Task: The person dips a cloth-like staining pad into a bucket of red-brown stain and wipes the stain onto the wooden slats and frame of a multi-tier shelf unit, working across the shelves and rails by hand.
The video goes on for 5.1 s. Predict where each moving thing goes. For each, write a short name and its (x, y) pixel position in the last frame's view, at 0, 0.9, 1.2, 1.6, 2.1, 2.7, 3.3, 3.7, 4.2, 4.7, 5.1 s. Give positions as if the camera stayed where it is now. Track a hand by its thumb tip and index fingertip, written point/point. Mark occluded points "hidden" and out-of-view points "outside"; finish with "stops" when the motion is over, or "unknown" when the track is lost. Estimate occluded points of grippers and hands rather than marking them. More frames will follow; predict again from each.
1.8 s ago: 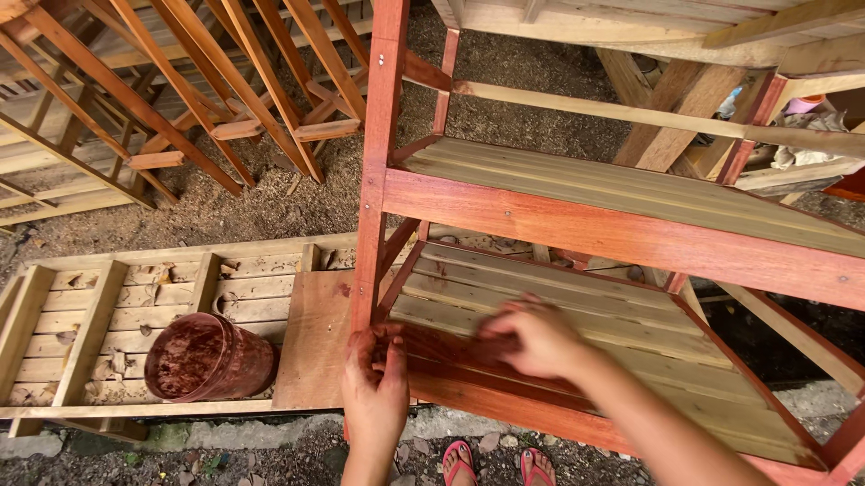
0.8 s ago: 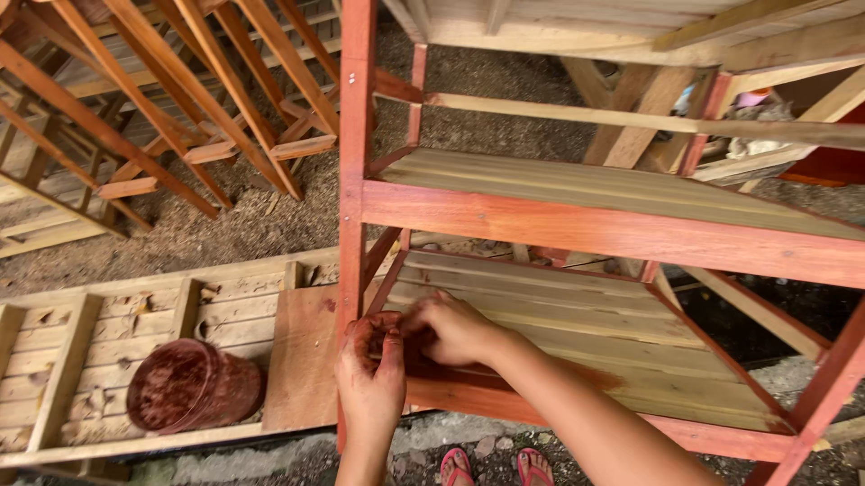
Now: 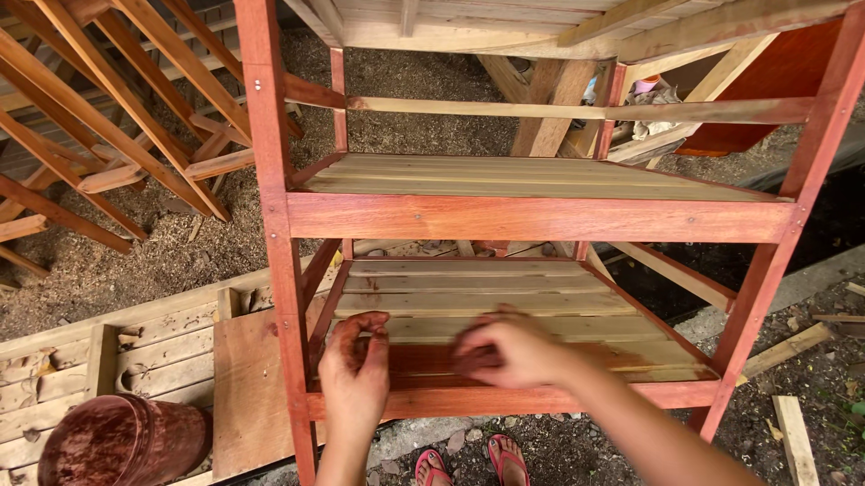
red-brown stained cloth pad: (474, 351) (483, 341) (343, 347) (484, 341) (654, 344) (649, 331) (568, 316) (611, 316) (680, 322) (648, 349) (615, 350)
left hand: (378, 334)/(382, 320) (382, 324)/(384, 313) (326, 335)/(328, 323) (386, 314)/(388, 303) (554, 330)/(558, 318) (542, 341)/(542, 325) (549, 282)/(554, 293) (629, 319)/(613, 285) (687, 343)/(677, 308) (641, 366)/(642, 337) (609, 368)/(618, 339)
right hand: (473, 381)/(461, 363) (499, 373)/(469, 366) (354, 369)/(335, 367) (504, 366)/(476, 369) (682, 365)/(663, 374) (679, 354)/(668, 348) (605, 300)/(607, 295) (666, 321)/(667, 299) (788, 335)/(788, 321) (796, 352)/(797, 339) (765, 358)/(764, 347)

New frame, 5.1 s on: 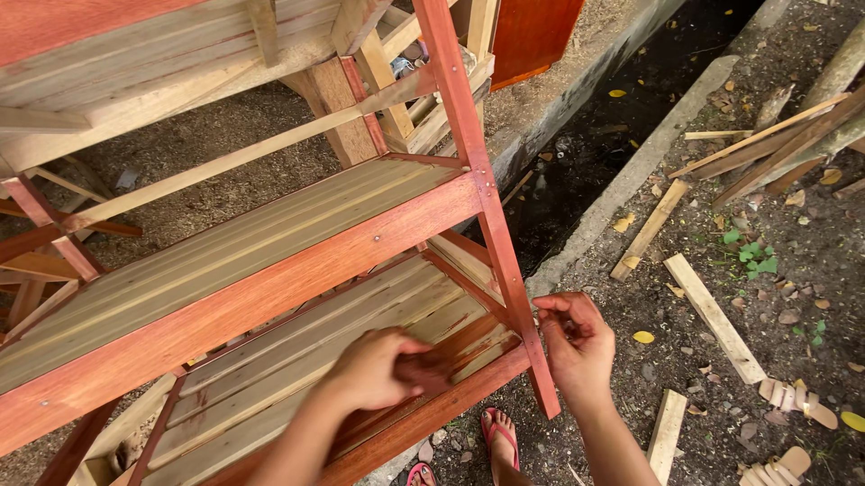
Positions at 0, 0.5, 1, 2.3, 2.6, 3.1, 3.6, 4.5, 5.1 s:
red-brown stained cloth pad: (422, 371) (489, 343) (295, 473) (316, 442) (477, 339) (490, 348) (488, 331) (450, 332) (416, 344)
left hand: (417, 397)/(425, 355) (461, 363)/(485, 327) outside/(305, 439) (304, 472)/(317, 426) (475, 367)/(466, 328) (469, 361)/(495, 346) (496, 347)/(493, 325) (482, 342)/(494, 335) (456, 368)/(462, 348)
right hand: (545, 314)/(538, 305) (570, 323)/(564, 313) (453, 338)/(444, 328) (475, 328)/(466, 321) (576, 319)/(572, 310) (587, 320)/(582, 312) (559, 319)/(553, 311) (577, 342)/(572, 331) (571, 343)/(565, 331)

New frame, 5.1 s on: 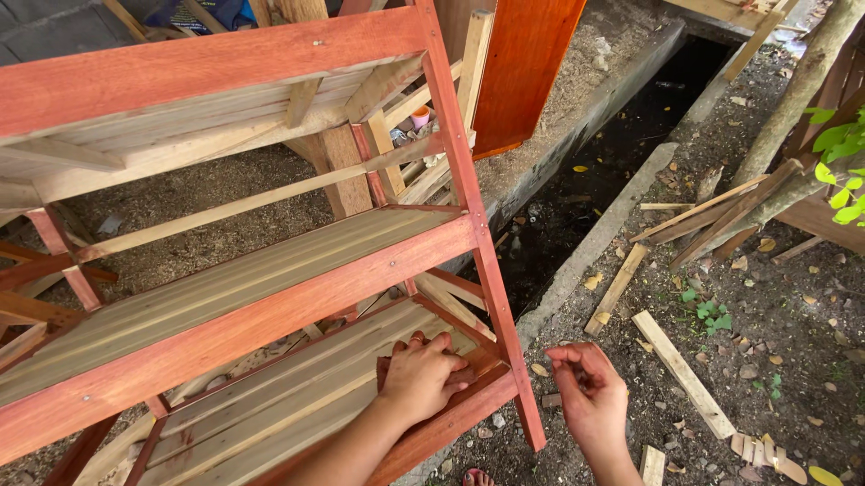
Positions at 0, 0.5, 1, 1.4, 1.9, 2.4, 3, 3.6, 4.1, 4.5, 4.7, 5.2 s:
red-brown stained cloth pad: (422, 370) (447, 343) (445, 355) (451, 368) (394, 349) (322, 404) (396, 329) (184, 434) (343, 344) (192, 424) (136, 453) (298, 388)
left hand: (459, 391)/(463, 374) (477, 362)/(488, 361) (473, 379)/(486, 381) (511, 392)/(504, 386) (386, 321)/(384, 307) (261, 388)/(313, 372) (288, 382)/(265, 363) (131, 449)/(109, 438) (153, 428)/(136, 420) (112, 476)/(94, 458) outside/(80, 473) outside
right hand: (559, 366)/(553, 355) (576, 370)/(571, 360) (573, 371)/(566, 361) (552, 364)/(546, 354) (523, 364)/(518, 342) (332, 389)/(335, 372) (377, 330)/(382, 301) (202, 450)/(170, 432) (353, 357)/(329, 365) (209, 419)/(179, 433) (161, 450)/(114, 472) (314, 406)/(284, 405)

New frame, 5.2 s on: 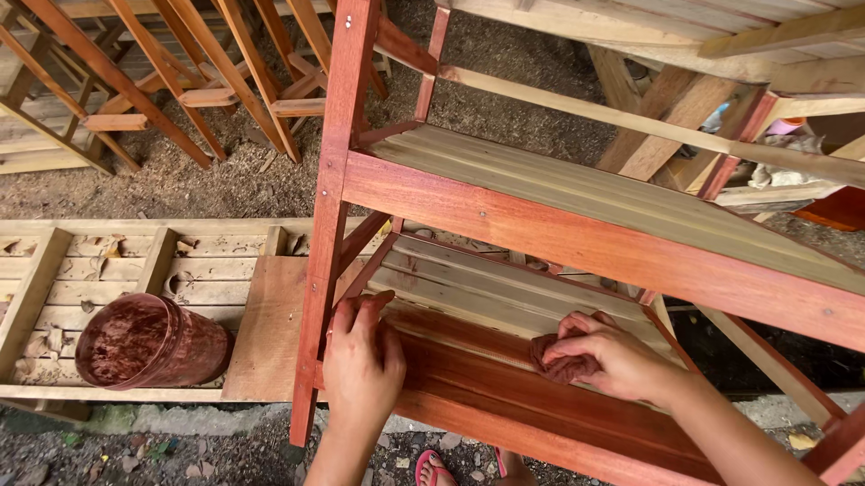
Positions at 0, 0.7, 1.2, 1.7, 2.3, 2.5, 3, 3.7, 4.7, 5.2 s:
red-brown stained cloth pad: (562, 358) (403, 286) (357, 274) (421, 293) (385, 286) (363, 271) (359, 263) (495, 311) (465, 304) (534, 338)
left hand: (384, 325)/(384, 294) (352, 321)/(341, 289) (366, 322)/(359, 287) (363, 313)/(359, 278) (352, 329)/(345, 293) (350, 331)/(345, 296) (336, 328)/(335, 295) (387, 299)/(389, 276) (386, 304)/(386, 284) (388, 302)/(395, 278)
right hand: (567, 387)/(539, 360) (429, 290)/(392, 296) (378, 284)/(352, 279) (431, 305)/(408, 291) (391, 298)/(371, 288) (378, 282)/(356, 266) (359, 281)/(355, 262) (489, 322)/(497, 299) (464, 311)/(452, 296) (526, 351)/(519, 324)

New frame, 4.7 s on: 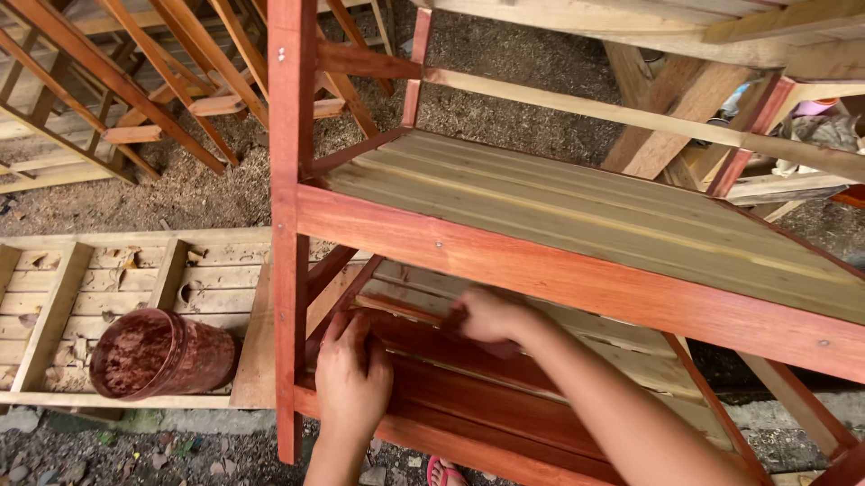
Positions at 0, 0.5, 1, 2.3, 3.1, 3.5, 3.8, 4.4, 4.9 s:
red-brown stained cloth pad: (466, 325) (535, 368) (361, 331) (654, 414) (647, 390) stops
left hand: (371, 343)/(371, 322) (372, 342)/(379, 316) (333, 365)/(345, 334) (608, 376)/(571, 343) (653, 341)/(626, 322) (628, 340)/(603, 313) (652, 377)/(642, 344) (623, 425)/(644, 354) (614, 423)/(648, 355)
right hand: (464, 333)/(453, 317) (528, 382)/(520, 352) (380, 349)/(353, 329) (651, 400)/(653, 361) (687, 368)/(675, 338) (699, 372)/(678, 347) (674, 387)/(675, 371) (743, 426)/(740, 405) (773, 437)/(770, 417)

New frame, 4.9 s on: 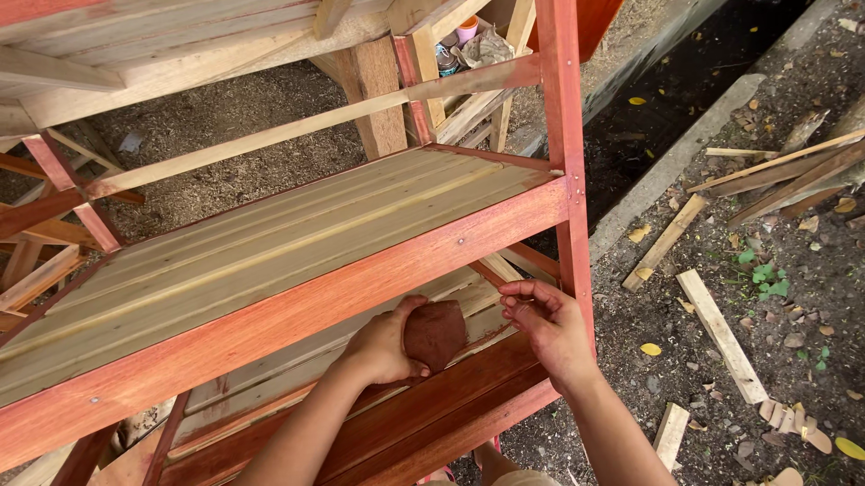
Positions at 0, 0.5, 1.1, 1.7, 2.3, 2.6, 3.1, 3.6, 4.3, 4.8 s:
red-brown stained cloth pad: (434, 335) (512, 300) (489, 314) (508, 283) (529, 294) (511, 278) (512, 295) (474, 291) (489, 284) (353, 369)
left hand: (428, 377)/(424, 304) (514, 332)/(504, 278) (490, 348)/(478, 294) (519, 309)/(500, 266) (530, 316)/(515, 271) (513, 298)/(498, 259) (511, 324)/(503, 287) (471, 321)/(458, 282) (488, 310)/(474, 274) (355, 403)/(347, 350)
right hand: (510, 305)/(503, 292) (528, 319)/(520, 306) (577, 312)/(566, 299) (588, 320)/(578, 309) (574, 323)/(567, 311) (543, 333)/(529, 306) (542, 328)/(530, 299) (542, 322)/(530, 306) (524, 316)/(520, 302) (516, 314)/(513, 304)

